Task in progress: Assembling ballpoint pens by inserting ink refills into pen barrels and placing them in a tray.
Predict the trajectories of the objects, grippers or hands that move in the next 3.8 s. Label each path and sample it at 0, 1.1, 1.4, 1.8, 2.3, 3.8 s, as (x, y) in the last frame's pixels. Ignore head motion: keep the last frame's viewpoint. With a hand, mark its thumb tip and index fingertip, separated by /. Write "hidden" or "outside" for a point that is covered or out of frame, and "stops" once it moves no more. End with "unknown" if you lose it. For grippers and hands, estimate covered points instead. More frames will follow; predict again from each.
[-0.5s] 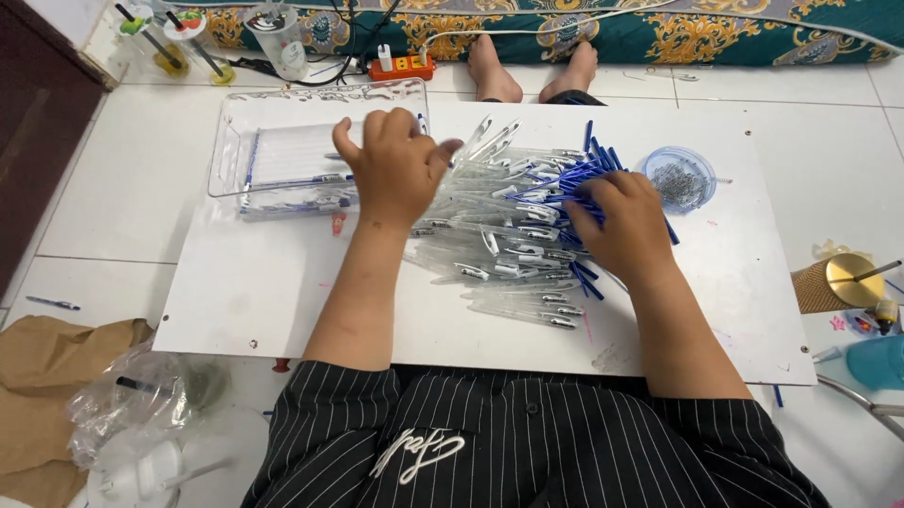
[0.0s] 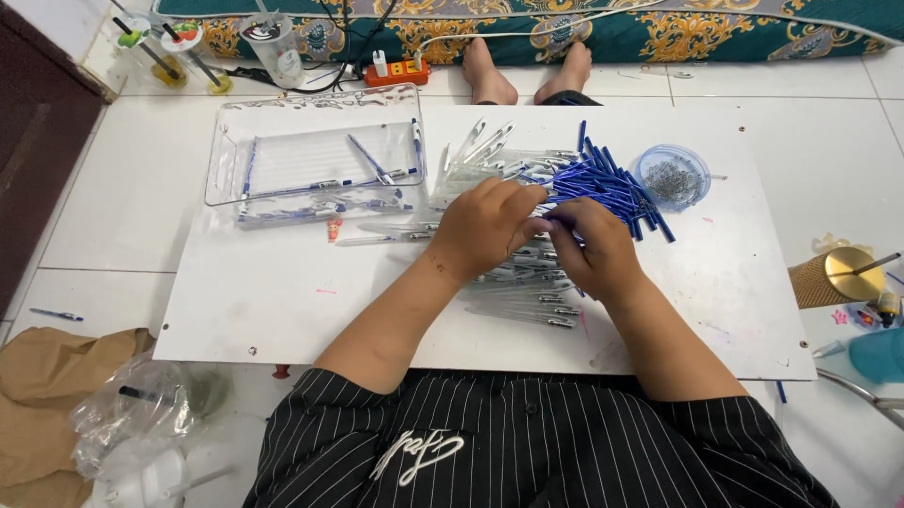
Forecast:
blue ink refill: (551, 213) (588, 250) (597, 259) (557, 202) (610, 232) (587, 183)
clear pen barrel: hidden hidden hidden hidden (482, 162) (541, 147)
left hand: (552, 225)/(545, 196) (534, 211)/(540, 198) (512, 192)/(520, 186) (530, 207)/(539, 205) (482, 175)/(490, 170) (570, 188)/(565, 202)
right hand: (548, 223)/(545, 217) (600, 184)/(594, 199) (582, 195)/(581, 199) (556, 206)/(550, 202) (597, 189)/(591, 182) (603, 177)/(565, 202)

